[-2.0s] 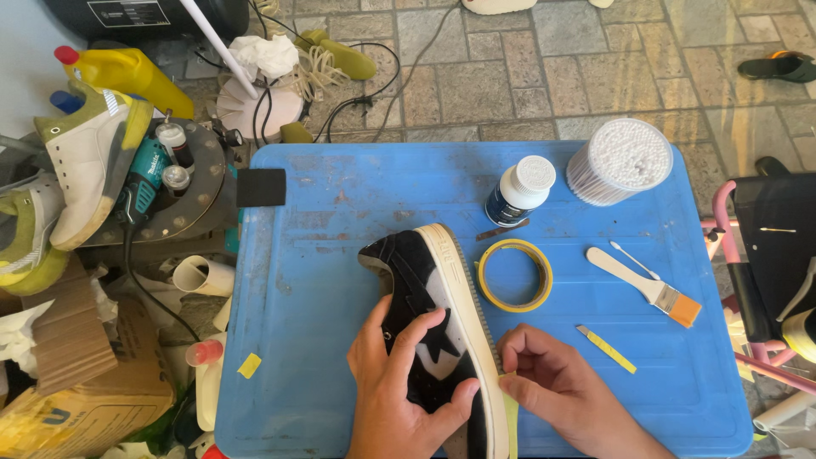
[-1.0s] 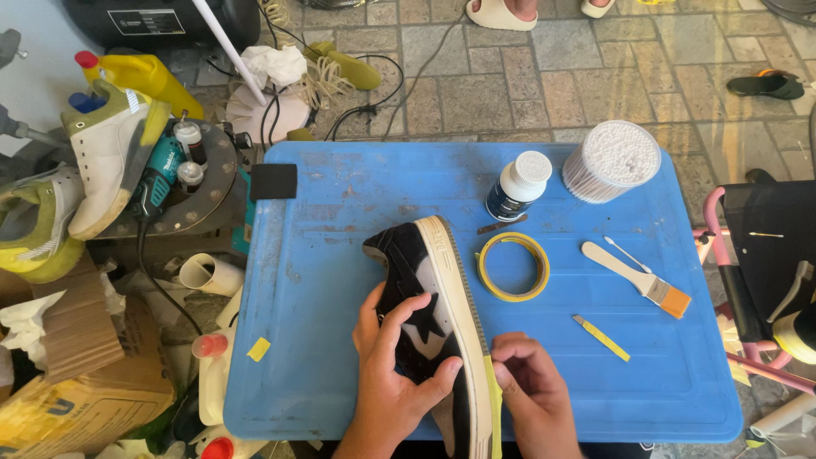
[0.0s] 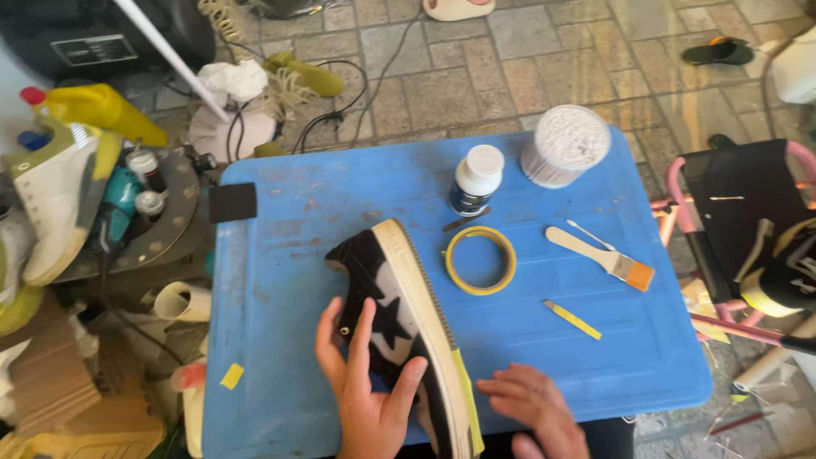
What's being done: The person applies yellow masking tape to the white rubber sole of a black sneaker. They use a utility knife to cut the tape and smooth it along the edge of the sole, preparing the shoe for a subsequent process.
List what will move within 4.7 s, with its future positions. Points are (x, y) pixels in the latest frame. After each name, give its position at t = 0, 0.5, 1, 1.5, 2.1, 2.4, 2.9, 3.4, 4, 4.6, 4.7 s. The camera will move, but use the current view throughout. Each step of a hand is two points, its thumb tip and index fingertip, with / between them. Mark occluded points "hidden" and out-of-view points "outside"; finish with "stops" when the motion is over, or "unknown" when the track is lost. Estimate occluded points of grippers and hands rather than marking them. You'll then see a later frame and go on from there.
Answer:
black sneaker with white sole: (405, 339) (391, 320) (404, 324) (404, 321) (402, 315) (402, 316) (406, 316) (400, 311) (387, 292) (384, 296) (377, 316)
wooden-handled paintbrush: (602, 258) (579, 264) (507, 367) (503, 366) (511, 415) (505, 360) (511, 388) (478, 404) (600, 265) (613, 285) (613, 285)
long strip of yellow tape: (468, 400) (443, 382) (460, 388) (460, 387) (458, 380) (458, 386) (461, 382) (454, 382) (467, 319) (487, 329) (487, 323)
left hand: (421, 362)/(366, 312) (458, 413)/(410, 320) (490, 412)/(415, 323) (509, 437)/(408, 320) outside/(431, 316) outside/(428, 316) outside/(429, 315) (460, 458)/(417, 314) (512, 390)/(420, 285) (485, 384)/(468, 303) (492, 375)/(462, 303)
right hand: (518, 415)/(513, 386) (567, 271)/(569, 247) (503, 393)/(469, 359) (516, 408)/(483, 368) (501, 428)/(493, 405) (511, 382)/(483, 352) (514, 408)/(488, 384) (480, 401)/(469, 371) (591, 279)/(574, 247) (558, 334)/(552, 317) (552, 329)/(544, 313)

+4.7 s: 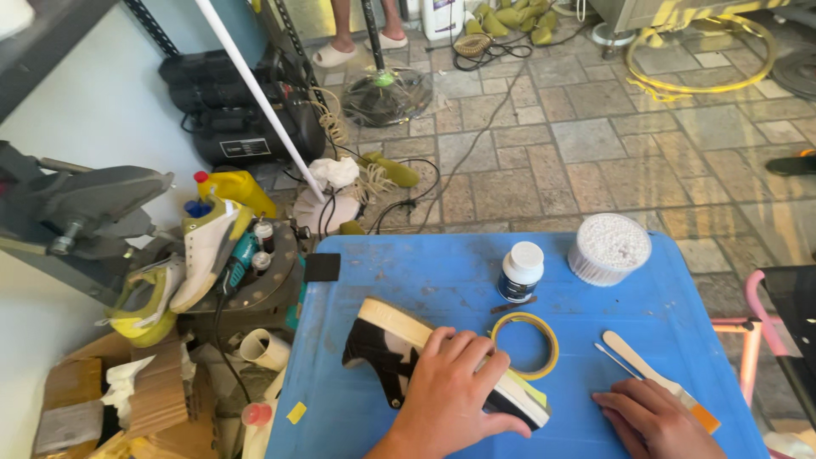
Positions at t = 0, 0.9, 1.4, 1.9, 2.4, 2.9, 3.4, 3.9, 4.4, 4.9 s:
black sneaker with white sole: (427, 367) (419, 361) (419, 362) (426, 361) (424, 359) (434, 363) (441, 366) (427, 350) (423, 347) (424, 364)
roll of yellow masking tape: (524, 346) (534, 347) (664, 294) (658, 296) (650, 299) (650, 299) (650, 299) (650, 299) (650, 299) (648, 283)
yellow utility knife blade: (626, 401) (626, 401) (626, 401) (626, 401) (626, 401) (642, 416) (614, 382) (575, 364) (581, 344) (581, 344)
long strip of yellow tape: (525, 388) (500, 355) (501, 348) (503, 349) (508, 351) (499, 343) (506, 345) (498, 340) (488, 335) (494, 355)
left hand: (529, 440)/(503, 365) (513, 403)/(479, 334) (502, 396)/(493, 336) (504, 400)/(495, 334) (512, 404)/(509, 352) (408, 376)/(392, 309) (413, 401)/(376, 318) (485, 391)/(464, 317) (480, 374)/(463, 315) (475, 394)/(462, 333)
right hand: (604, 414)/(595, 395) (561, 388)/(547, 368) (685, 344)/(684, 326) (665, 336)/(664, 323) (639, 370)/(642, 359) (627, 415)/(633, 400) (611, 382)/(615, 371) (574, 376)/(566, 345) (523, 408)/(514, 348) (644, 320)/(648, 299)

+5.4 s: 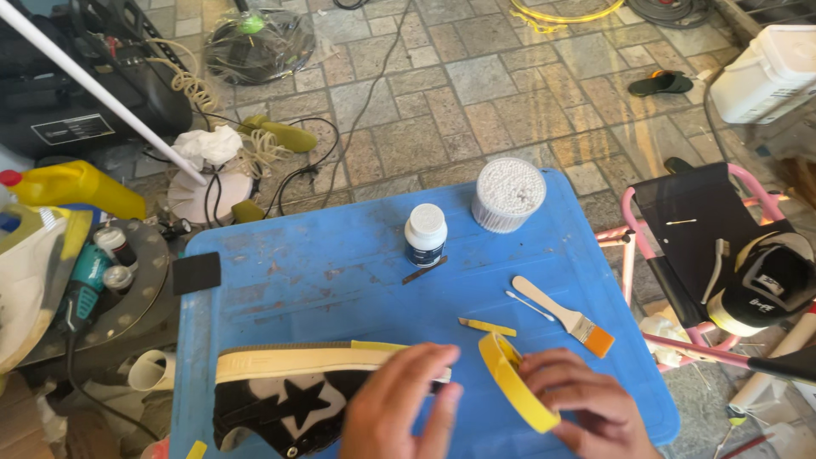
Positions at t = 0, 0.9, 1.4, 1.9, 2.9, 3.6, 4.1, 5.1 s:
roll of yellow masking tape: (518, 381) (516, 394) (529, 379) (535, 365) (512, 368) (512, 368) (512, 368) (517, 345)
yellow utility knife blade: (488, 326) (488, 326) (488, 326) (488, 326) (498, 322) (470, 310) (492, 333) (536, 381)
small piece of yellow tape: hidden hidden (489, 400) (505, 396) (494, 405) hidden hidden (510, 389)
left hand: (451, 390)/(447, 355) (482, 423)/(475, 413) (487, 419)/(476, 408) (501, 408)/(488, 408) (503, 417)/(481, 418) (487, 393)/(471, 399) (500, 394)/(485, 396) (508, 405)/(498, 406)
right hand: (552, 429)/(541, 407) (520, 451)/(529, 429) (544, 425)/(539, 405) (545, 416)/(539, 390) (489, 325)/(500, 320) (464, 315)/(474, 301) (511, 357)/(514, 352) (532, 410)/(536, 397)

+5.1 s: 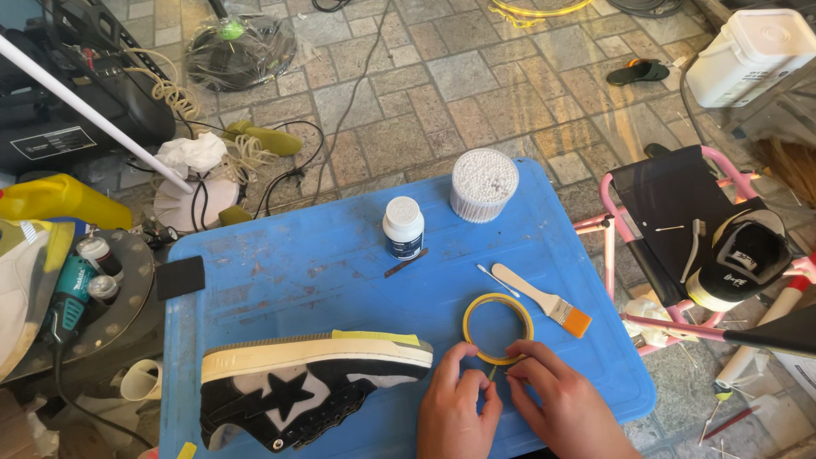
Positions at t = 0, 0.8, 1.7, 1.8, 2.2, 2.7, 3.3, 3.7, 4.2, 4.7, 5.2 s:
yellow utility knife blade: (514, 361) (503, 369) (511, 384) (512, 385) hidden hidden hidden hidden hidden hidden hidden
long strip of yellow tape: (376, 337) (376, 337) (376, 337) (376, 337) (376, 337) (376, 337) (376, 337) (398, 334) hidden hidden hidden
small piece of yellow tape: (492, 372) (493, 375) (493, 384) (490, 390) (427, 391) (423, 371) (415, 371) (411, 333) (392, 334) stops
left hand: (491, 388)/(480, 388) (496, 388)/(488, 390) (495, 392)/(483, 391) (492, 402)/(477, 394) (418, 394)/(410, 390) (405, 371)/(397, 349) (414, 381)/(395, 356) (369, 324)/(353, 312) (369, 330)/(364, 325) stops
right hand: (514, 391)/(517, 378) (505, 380)/(510, 375) (504, 390)/(509, 379) (513, 397)/(511, 381) (477, 386)/(461, 370) (444, 363)/(437, 373) (440, 377)/(434, 357) (427, 336)/(420, 325) (414, 338)/(411, 330) stops

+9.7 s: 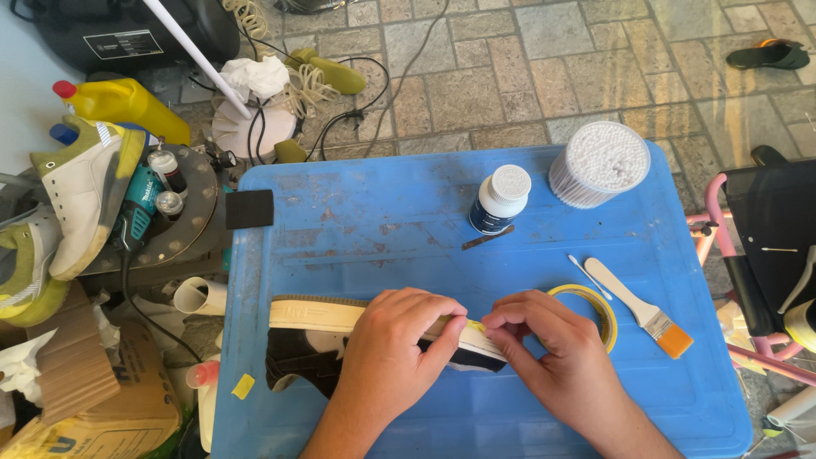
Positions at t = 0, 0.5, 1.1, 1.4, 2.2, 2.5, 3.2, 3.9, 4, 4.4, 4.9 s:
right hand: (494, 337)/(494, 325) (490, 336)/(494, 325) (490, 337)/(495, 322) (489, 339)/(494, 318) (480, 333)/(481, 311) (482, 329)/(480, 308) (483, 339)/(485, 306) (485, 337)/(485, 306) (487, 331)/(484, 306) (505, 338)/(501, 321) (505, 357)/(488, 327)

